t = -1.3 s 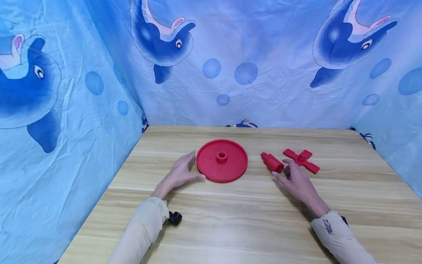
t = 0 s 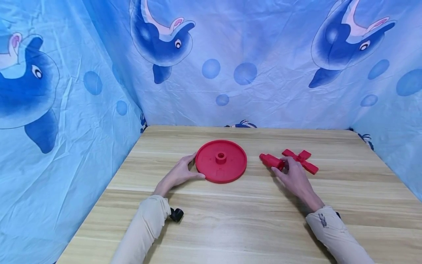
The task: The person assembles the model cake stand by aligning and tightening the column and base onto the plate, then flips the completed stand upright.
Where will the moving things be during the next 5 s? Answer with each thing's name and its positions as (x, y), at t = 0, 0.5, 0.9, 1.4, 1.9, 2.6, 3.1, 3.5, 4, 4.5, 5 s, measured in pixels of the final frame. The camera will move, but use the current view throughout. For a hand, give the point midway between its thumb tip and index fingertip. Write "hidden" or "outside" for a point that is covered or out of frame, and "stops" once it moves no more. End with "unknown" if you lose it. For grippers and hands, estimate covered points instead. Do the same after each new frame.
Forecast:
red cylindrical column: (272, 162) (271, 155) (261, 151) (246, 149) (238, 150) (231, 151) (226, 150) (223, 150) stops
right hand: (275, 165) (275, 156) (263, 152) (248, 148) (238, 148) (231, 149) (225, 145) (221, 144) (219, 144) stops

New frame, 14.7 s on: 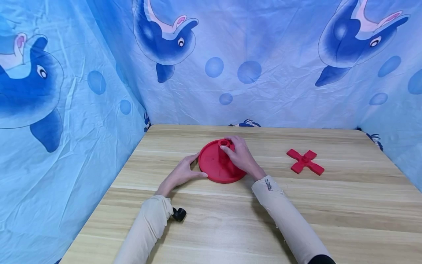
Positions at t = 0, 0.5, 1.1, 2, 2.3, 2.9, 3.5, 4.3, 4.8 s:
right hand: (219, 144) (220, 143) (240, 144) (277, 146) (287, 147) (306, 153) (314, 164) (317, 171) (317, 169)

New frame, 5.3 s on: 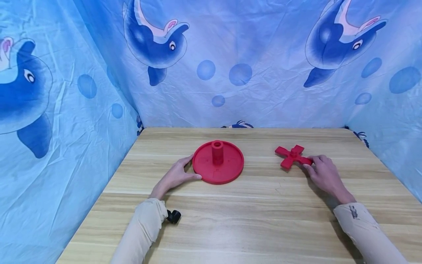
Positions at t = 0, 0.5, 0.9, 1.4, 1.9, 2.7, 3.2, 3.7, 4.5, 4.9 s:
red cross-shaped base: (293, 156) (286, 154) (281, 152) (270, 147) (260, 144) (246, 140) (240, 140) (232, 139) (222, 137) (218, 142)
right hand: (305, 164) (298, 160) (293, 158) (283, 154) (271, 151) (257, 146) (251, 145) (242, 144) (233, 144) (228, 150)

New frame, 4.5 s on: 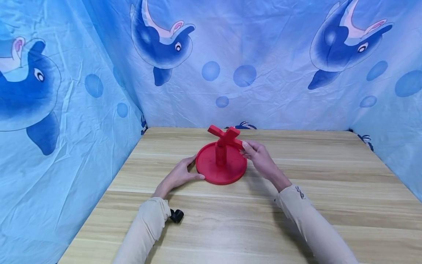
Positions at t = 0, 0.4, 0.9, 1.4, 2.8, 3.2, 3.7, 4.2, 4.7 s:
right hand: (237, 145) (232, 150) (228, 148) (226, 148) (235, 147) (232, 146) (230, 148) (226, 153) (233, 153)

